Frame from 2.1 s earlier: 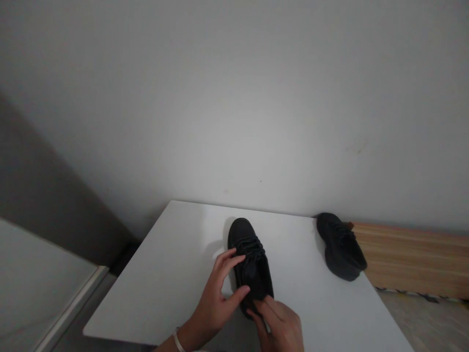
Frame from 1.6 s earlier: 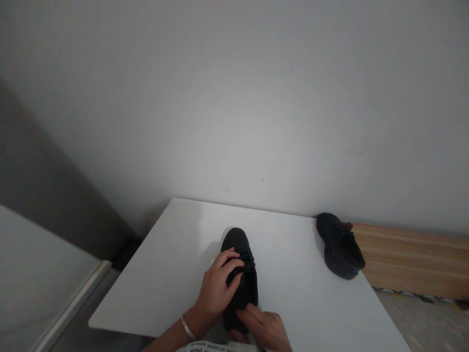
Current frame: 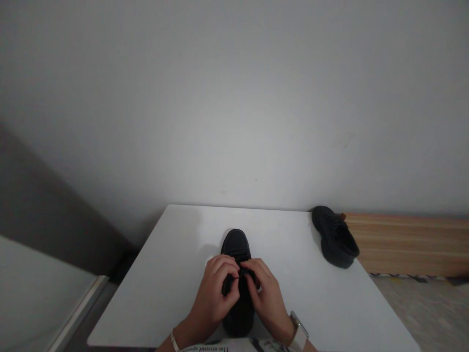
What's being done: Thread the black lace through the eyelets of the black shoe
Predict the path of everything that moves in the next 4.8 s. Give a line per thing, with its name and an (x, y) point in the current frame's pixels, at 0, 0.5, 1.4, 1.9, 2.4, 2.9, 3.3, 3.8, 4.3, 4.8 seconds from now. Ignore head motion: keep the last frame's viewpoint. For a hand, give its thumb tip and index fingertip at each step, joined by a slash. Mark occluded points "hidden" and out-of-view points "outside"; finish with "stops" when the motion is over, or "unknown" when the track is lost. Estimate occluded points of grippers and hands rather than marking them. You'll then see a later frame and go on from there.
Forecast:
left hand: (231, 279)/(238, 280) (227, 272)/(234, 267) (236, 270)/(241, 268) (229, 283)/(235, 284) (222, 288)/(226, 295) (227, 273)/(231, 276) (228, 268)/(230, 269) (228, 263)/(225, 261) (217, 263)/(213, 271) (232, 284)/(224, 309)
right hand: (249, 276)/(240, 267) (248, 273)/(241, 265) (251, 277)/(243, 273) (265, 272)/(260, 275) (253, 271)/(252, 272) (254, 267)/(253, 271) (256, 265)/(254, 268) (259, 263)/(257, 265) (261, 261)/(260, 261) (264, 261)/(261, 260)

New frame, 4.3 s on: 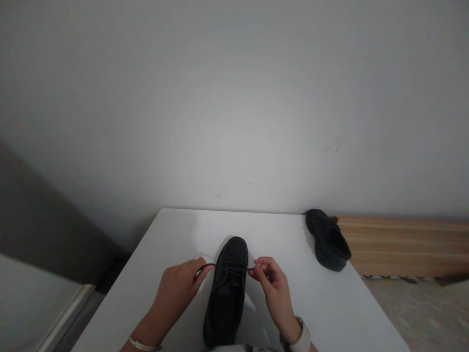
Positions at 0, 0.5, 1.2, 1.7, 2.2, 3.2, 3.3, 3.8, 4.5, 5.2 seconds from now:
black shoe: (226, 291) (226, 291) (226, 291) (226, 291) (226, 291) (226, 291) (226, 291) (226, 291) (239, 292) (239, 288)
black shoelace: (231, 269) (235, 274) (236, 274) (238, 274) (237, 271) (240, 263) (246, 264) (246, 267) (247, 265) (256, 265)
left hand: (210, 268)/(206, 276) (225, 289)/(216, 315) (223, 275)/(227, 276) (225, 274)/(227, 276) (225, 261)/(223, 264) (187, 257)/(186, 258) (187, 258)/(186, 259) (213, 266)/(212, 272) (232, 288)/(222, 290) (229, 287)/(219, 294)
right hand: (255, 265)/(254, 265) (258, 265)/(255, 263) (253, 269)/(251, 267) (251, 266)/(250, 271) (254, 260)/(254, 263) (272, 259)/(273, 254) (281, 254)/(281, 250) (279, 322)/(269, 315) (254, 259)/(255, 266) (270, 252)/(270, 253)

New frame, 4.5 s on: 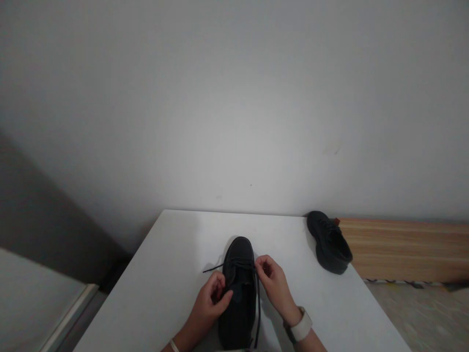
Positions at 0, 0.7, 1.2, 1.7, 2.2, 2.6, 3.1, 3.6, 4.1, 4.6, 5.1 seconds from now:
black shoelace: (247, 267) (256, 267) (258, 265) (255, 269) (249, 268) (244, 265) (243, 267) (236, 264) (222, 261) (214, 261) (207, 265)
left hand: (232, 290)/(222, 292) (230, 289)/(220, 295) (225, 280)/(221, 292) (232, 265)/(235, 262) (232, 263)/(234, 266) (228, 266)/(229, 259) (223, 264)/(224, 265) (222, 260)/(220, 264) (208, 255)/(205, 252) (198, 256)/(198, 261) (187, 259)/(171, 284)
right hand: (254, 261)/(255, 268) (270, 254)/(271, 255) (286, 252)/(283, 257) (266, 268)/(263, 269) (257, 268)/(255, 269) (255, 266)/(253, 266) (254, 269)/(251, 261) (253, 272)/(258, 254) (250, 274)/(256, 254) (249, 274)/(254, 256) (256, 267)/(254, 258)

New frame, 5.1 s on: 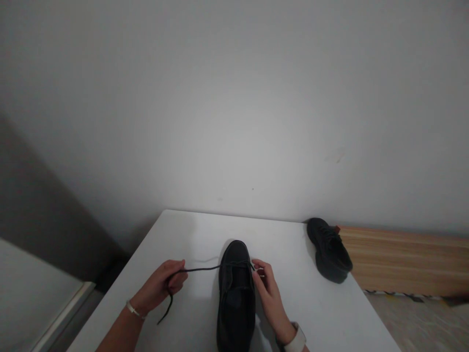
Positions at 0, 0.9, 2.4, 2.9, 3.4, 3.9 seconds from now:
black shoelace: (207, 268) (230, 274) (240, 271) (279, 261) (303, 263) (306, 249)
left hand: (187, 260)/(170, 286) (206, 271)/(205, 273) (226, 295)/(218, 303) (226, 295)/(217, 304) (227, 295)/(218, 303) (229, 284)/(220, 298)
right hand: (256, 272)/(253, 263) (259, 264)/(255, 267) (259, 255)/(259, 259) (322, 253)/(321, 258) (361, 263)/(365, 270) (367, 244)/(365, 250)

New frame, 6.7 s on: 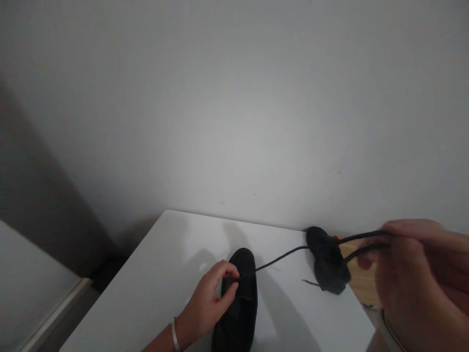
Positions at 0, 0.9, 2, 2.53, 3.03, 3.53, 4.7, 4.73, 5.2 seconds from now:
black shoelace: (333, 243) (198, 252) (132, 266) (141, 290) stops
gray insole: hidden hidden hidden hidden hidden hidden (223, 319) (214, 323) (134, 288)
left hand: (234, 285)/(238, 280) (162, 243)/(169, 254) (167, 271)/(167, 264) (222, 317)/(245, 279) (222, 312)/(238, 281) (223, 309)/(238, 283) (217, 313)/(230, 312) (208, 313)/(222, 308) (110, 323)/(126, 307)
right hand: (386, 240)/(385, 227) (254, 248)/(250, 253) (248, 290)/(245, 299) (238, 320)/(231, 324) (234, 316)/(230, 324) unknown

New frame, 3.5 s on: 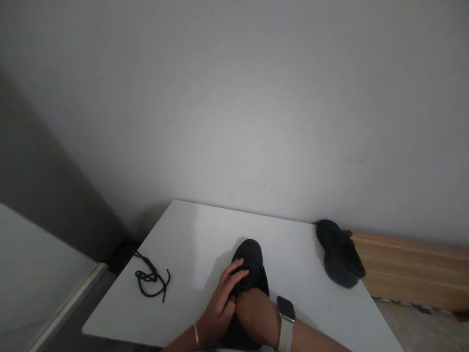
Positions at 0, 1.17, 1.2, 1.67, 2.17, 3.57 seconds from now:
black shoe: (247, 288) (246, 293) (246, 293) (246, 293) (234, 297) (161, 230)
gray insole: hidden (234, 317) (224, 320) (145, 276) (144, 289) (163, 274)
left hand: (232, 299)/(247, 275) (227, 309)/(241, 309) (218, 309)/(232, 306) (124, 308)/(138, 294) (102, 310)/(127, 298) (163, 289)/(172, 273)

